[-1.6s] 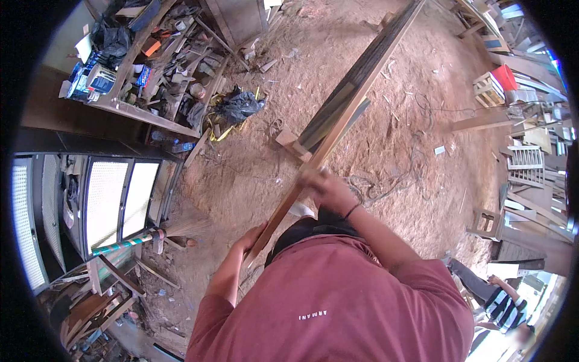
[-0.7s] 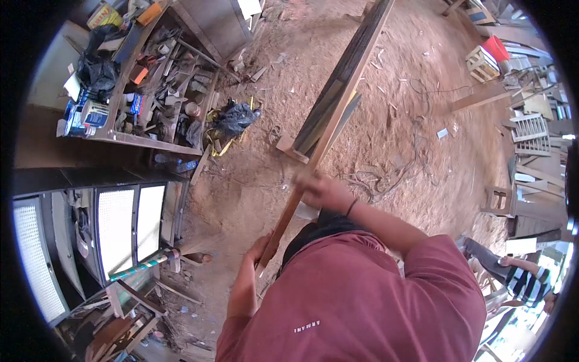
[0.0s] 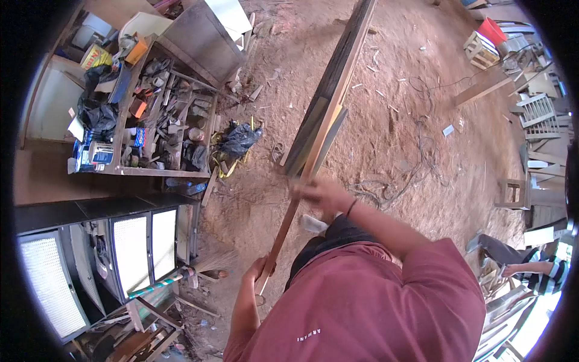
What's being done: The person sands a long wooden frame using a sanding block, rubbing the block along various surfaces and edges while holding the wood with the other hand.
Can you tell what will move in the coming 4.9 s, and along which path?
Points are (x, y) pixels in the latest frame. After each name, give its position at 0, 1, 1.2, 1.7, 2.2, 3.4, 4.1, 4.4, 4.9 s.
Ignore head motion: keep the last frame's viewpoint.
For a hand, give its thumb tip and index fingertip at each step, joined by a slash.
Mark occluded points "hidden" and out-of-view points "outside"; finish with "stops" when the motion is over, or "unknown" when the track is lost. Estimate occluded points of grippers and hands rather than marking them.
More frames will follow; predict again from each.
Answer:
long wooden frame piece: (330, 116) (332, 115) (331, 115) (341, 98) (340, 95) (350, 77) (343, 86) (342, 94) (342, 101)
brown sanding block: (299, 189) (302, 199) (314, 223) (390, 184) (385, 208) (393, 224) (408, 254) (412, 245) (385, 154)
left hand: (268, 253)/(274, 267) (264, 254)/(273, 263) (262, 254)/(271, 263) (265, 252)/(274, 264) (262, 245)/(267, 256) (334, 163)/(325, 132) (349, 119)/(338, 90) (337, 143)/(329, 114) (307, 208)/(297, 185)
right hand: (308, 203)/(295, 191) (309, 217)/(295, 205) (326, 234)/(310, 224) (389, 189)/(393, 180) (380, 211)/(383, 205) (391, 228)/(394, 220) (405, 255)/(410, 251) (408, 244)/(412, 239) (383, 159)/(385, 146)

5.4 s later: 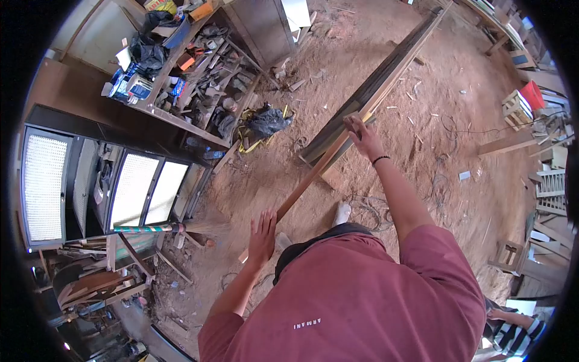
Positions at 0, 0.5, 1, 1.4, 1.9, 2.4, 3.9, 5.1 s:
long wooden frame piece: (359, 118) (332, 149) (323, 162) (311, 178) (305, 183) (307, 182) (322, 165) (324, 156)
brown sanding block: (353, 121) (308, 176) (251, 245) (239, 261) (255, 242) (269, 228) (242, 255) (319, 171)
left hand: (273, 234)/(273, 213) (229, 251)/(229, 243) (256, 234)/(264, 244) (259, 235)/(266, 242) (253, 231)/(263, 242) (257, 233)/(264, 243) (262, 231)/(270, 242) (255, 232)/(261, 245)
right hand: (349, 134)/(353, 119) (306, 188)/(310, 168) (257, 258)/(246, 244) (246, 271)/(236, 260) (257, 258)/(247, 245) (266, 243)/(259, 230) (249, 268)/(235, 258) (319, 182)/(319, 166)

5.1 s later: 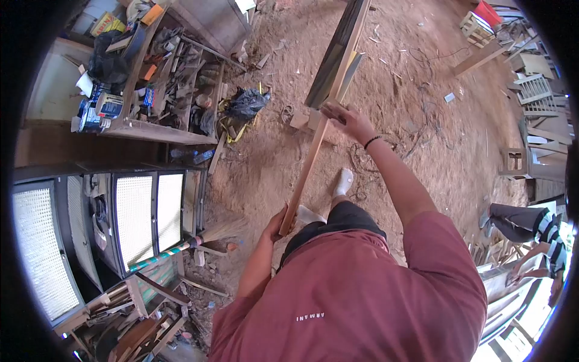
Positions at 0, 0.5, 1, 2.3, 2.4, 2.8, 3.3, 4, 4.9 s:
long wooden frame piece: (334, 92) (336, 86) (346, 67) (329, 95) (325, 106) (324, 116) (325, 126) (323, 125) (333, 89)
brown sanding block: (332, 110) (359, 76) (392, 204) (346, 186) (326, 179) (305, 179) (291, 196) (281, 226) (294, 223)
left hand: (285, 201)/(296, 214) (281, 204)/(295, 216) (283, 199)/(299, 212) (298, 216)/(287, 197) (294, 226)/(287, 208) (283, 212)/(296, 215) stops
right hand: (336, 121)/(330, 106) (359, 81)/(360, 75) (384, 199)/(385, 202) (342, 199)/(357, 185) (321, 191)/(335, 172) (303, 191)/(310, 168) (291, 209)/(296, 186) (288, 239)/(282, 218) (301, 232)/(296, 213)

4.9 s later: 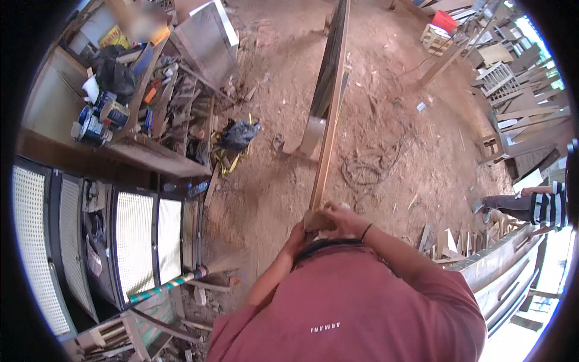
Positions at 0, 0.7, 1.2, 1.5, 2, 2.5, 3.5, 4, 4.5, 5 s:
long wooden frame piece: (337, 95) (330, 128) (332, 117) (332, 112) (331, 113) (334, 107) (336, 90) (339, 85) (337, 79) (339, 67)
brown sanding block: (317, 220) (320, 224) (327, 194) (317, 209) (322, 186) (333, 164) (330, 114) (391, 155) (414, 193) (416, 162)
left hand: (306, 213)/(318, 214) (302, 209)/(315, 214) (303, 213)/(316, 215) (301, 213)/(315, 216) (299, 216)/(312, 218) (301, 214)/(315, 217) (300, 216)/(311, 218) (295, 214)/(309, 218) (300, 145)/(291, 147) (339, 113)/(323, 110)
right hand: (325, 228)/(318, 208) (326, 235)/(322, 214) (331, 211)/(333, 188) (327, 223)/(317, 204) (327, 205)/(321, 182) (332, 183)/(333, 165) (332, 124)/(331, 108) (388, 159)/(387, 152) (415, 188)/(415, 194) (416, 156)/(418, 162)

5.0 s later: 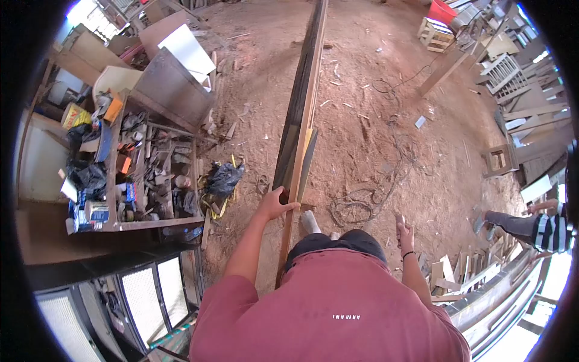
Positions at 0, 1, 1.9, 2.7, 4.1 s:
long wooden frame piece: (305, 127) (308, 107) (318, 58) (320, 45) (323, 32)
brown sanding block: (400, 227) (411, 180) (432, 174) (344, 28) (315, 35)
left hand: (299, 206)/(285, 195) (307, 122)/(294, 127) (318, 68)/(308, 63) (319, 63)/(309, 74) (327, 58)/(312, 65)
right hand: (399, 223)/(403, 225) (410, 178)/(413, 179) (431, 166)/(432, 176) (344, 27)/(344, 32) (314, 32)/(314, 38)

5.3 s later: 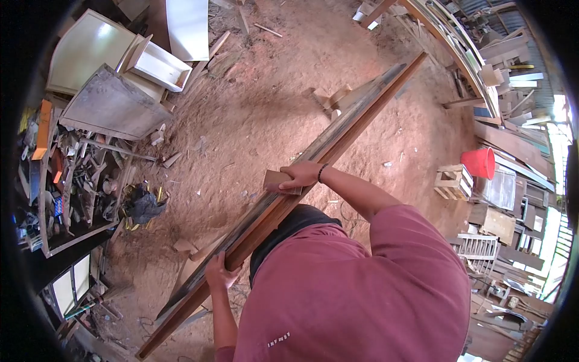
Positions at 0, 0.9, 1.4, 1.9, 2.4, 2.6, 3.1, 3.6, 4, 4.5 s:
long wooden frame piece: (281, 205) (251, 234) (252, 239) (251, 241) (262, 233) (286, 124) stops
brown sanding block: (280, 182) (283, 179) (288, 179) (286, 182) (287, 205) (307, 212) (399, 193) (419, 156) (425, 123) (446, 111)
left hand: (239, 269)/(222, 252) (241, 262)/(224, 247) (247, 264)/(228, 248) (247, 264)/(229, 247) (262, 254)/(241, 242) (298, 226)/(287, 209) (390, 183)/(392, 181) (416, 151)/(414, 149) (424, 125)/(424, 127) (441, 109)/(439, 111)
right hand: (281, 189)/(283, 173) (281, 186)/(283, 168) (285, 185)/(287, 172) (288, 186)/(288, 172) (291, 205)/(285, 193) (313, 209)/(303, 200) (406, 192)/(396, 182) (415, 162)/(426, 144) (421, 131)/(433, 122) (443, 113)/(449, 109)

